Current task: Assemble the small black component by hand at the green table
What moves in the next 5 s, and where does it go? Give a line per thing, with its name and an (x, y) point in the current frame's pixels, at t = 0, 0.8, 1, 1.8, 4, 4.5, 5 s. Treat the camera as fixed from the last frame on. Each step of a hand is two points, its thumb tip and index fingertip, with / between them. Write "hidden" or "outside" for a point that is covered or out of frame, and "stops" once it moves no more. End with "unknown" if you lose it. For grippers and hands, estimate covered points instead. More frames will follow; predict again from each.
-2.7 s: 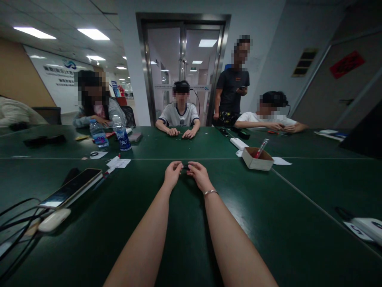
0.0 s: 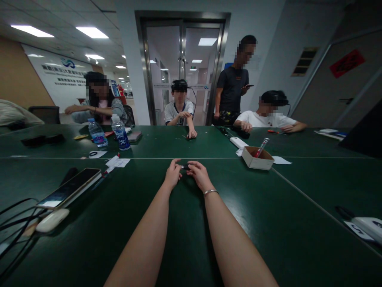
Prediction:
small black component: (185, 167) (186, 166) (185, 166) (186, 166) (288, 213) (194, 172) (190, 170)
right hand: (187, 165)/(188, 163) (187, 165)/(189, 163) (188, 165)/(189, 163) (188, 165)/(189, 162) (282, 218)/(276, 212) (191, 177)/(191, 173) (186, 173)/(187, 170)

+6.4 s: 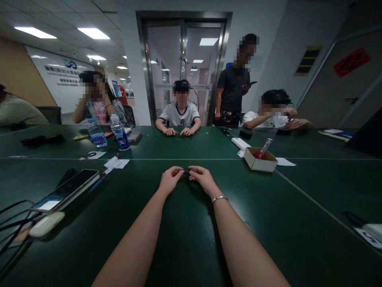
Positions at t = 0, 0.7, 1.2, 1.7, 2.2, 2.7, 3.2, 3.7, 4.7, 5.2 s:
left hand: (183, 172)/(184, 170) (184, 171)/(184, 170) (183, 169)/(183, 173) (181, 166)/(181, 176) (178, 165)/(180, 177) (182, 168)/(182, 167) (182, 170)/(183, 167) stops

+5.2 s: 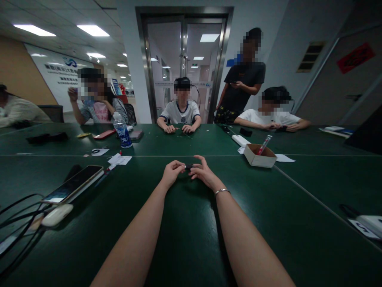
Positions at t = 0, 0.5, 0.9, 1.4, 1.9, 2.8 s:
right hand: (190, 169)/(193, 158) (191, 168)/(191, 165) (191, 170)/(191, 166) (191, 172)/(190, 166) (191, 168)/(191, 166) (187, 176)/(186, 168)

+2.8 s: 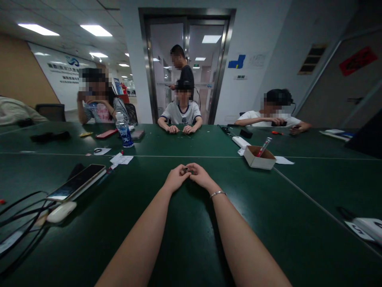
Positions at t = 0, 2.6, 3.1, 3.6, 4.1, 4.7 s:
small black component: (187, 170) (153, 187) (187, 172) (187, 169) (186, 168) (188, 165)
left hand: (190, 173)/(188, 172) (160, 190)/(160, 186) (191, 173)/(191, 171) (190, 170)/(190, 168) (186, 165)/(186, 164) (184, 164)/(182, 162)

